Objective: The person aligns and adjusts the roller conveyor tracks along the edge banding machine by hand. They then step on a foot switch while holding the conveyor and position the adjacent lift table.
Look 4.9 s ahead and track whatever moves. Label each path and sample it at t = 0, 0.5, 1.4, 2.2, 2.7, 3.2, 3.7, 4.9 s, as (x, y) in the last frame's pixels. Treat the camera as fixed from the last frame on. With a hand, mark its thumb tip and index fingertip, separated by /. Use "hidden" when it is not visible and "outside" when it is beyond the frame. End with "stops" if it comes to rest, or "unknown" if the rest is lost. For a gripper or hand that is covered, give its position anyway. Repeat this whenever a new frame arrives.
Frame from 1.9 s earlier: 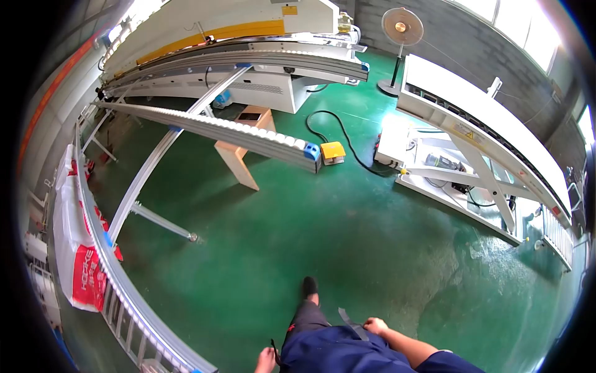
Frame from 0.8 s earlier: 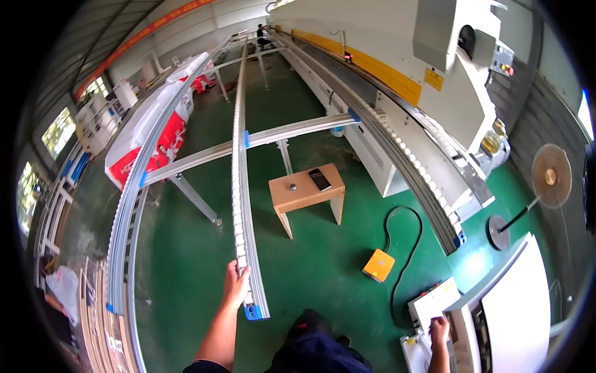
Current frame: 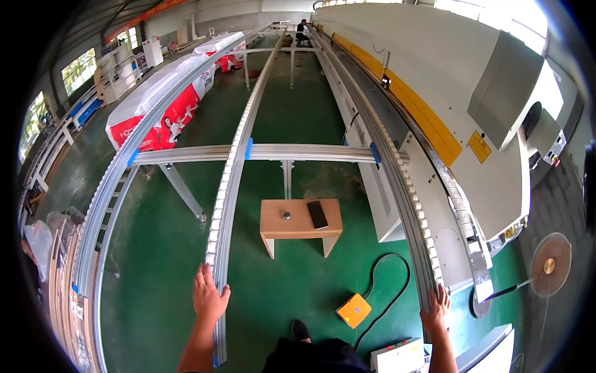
left hand: (225, 288)/(206, 266) (223, 288)/(207, 267) (218, 284)/(207, 266) (212, 282)/(205, 275) (213, 281)/(207, 265) (212, 280)/(207, 282) (213, 281)/(206, 266) (210, 281)/(203, 275)
right hand: (424, 311)/(433, 290) (430, 290)/(433, 265) (427, 274)/(429, 250) (430, 272)/(429, 252) stops

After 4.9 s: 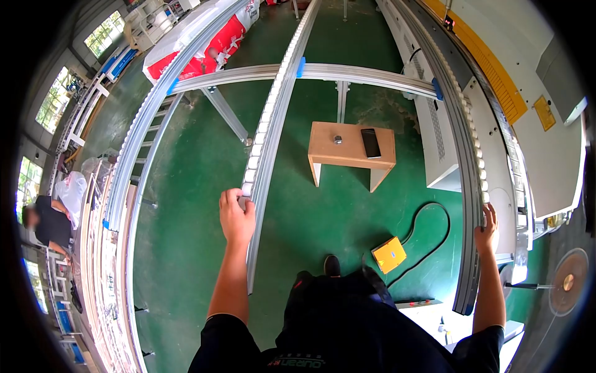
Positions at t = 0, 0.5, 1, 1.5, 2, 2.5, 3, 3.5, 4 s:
left hand: (247, 201)/(240, 194) (245, 201)/(243, 194) (244, 199)/(241, 192) (242, 199)/(238, 192) (237, 199)/(233, 194) stops
right hand: (483, 230)/(484, 207) (482, 229)/(483, 207) (482, 227)/(483, 206) (483, 228)/(483, 207) (482, 227)/(484, 206) (473, 278)/(490, 261) (481, 301)/(483, 296) (474, 310)/(474, 303) (474, 310)/(479, 304)

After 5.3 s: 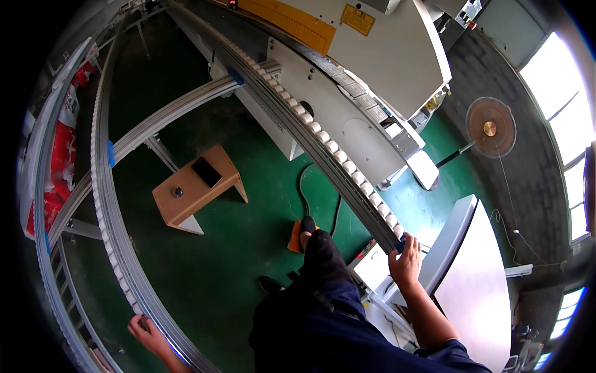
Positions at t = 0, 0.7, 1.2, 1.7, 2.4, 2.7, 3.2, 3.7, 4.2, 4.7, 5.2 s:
left hand: (143, 320)/(138, 317) (144, 319)/(140, 318) (147, 320)/(141, 320) (151, 302)/(140, 301) (167, 345)/(153, 341) (175, 362)/(174, 357) outside/(195, 372) outside/(191, 372) outside outside outside
right hand: (397, 252)/(406, 234) (399, 251)/(405, 234) (398, 250)/(405, 234) (398, 252)/(406, 238) (409, 229)/(413, 219) (413, 216)/(408, 212) (415, 208)/(409, 205) unknown

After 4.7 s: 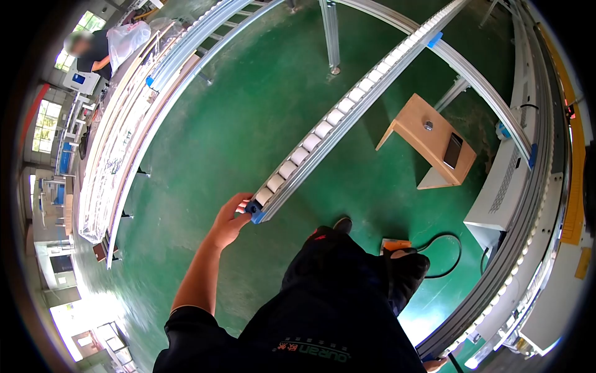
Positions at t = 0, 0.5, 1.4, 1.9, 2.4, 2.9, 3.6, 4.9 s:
left hand: (249, 217)/(255, 198) (249, 212)/(255, 196) (259, 196)/(259, 179) (280, 194)/(274, 172) (283, 185)/(278, 172) (294, 169)/(286, 157) (311, 152)/(301, 140) (313, 126)/(308, 112)

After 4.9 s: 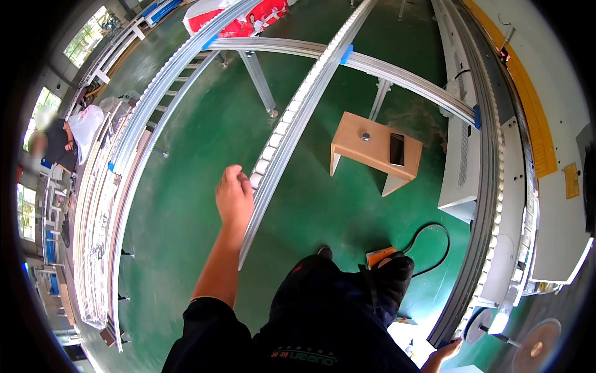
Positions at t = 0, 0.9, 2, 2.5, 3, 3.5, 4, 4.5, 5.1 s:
left hand: (247, 179)/(239, 169) (265, 163)/(255, 154) (276, 142)/(268, 136) (279, 134)/(269, 129) (281, 128)/(276, 120) (279, 125)/(276, 119) (281, 123)/(281, 113) (287, 126)/(287, 107) (290, 128)/(291, 107)

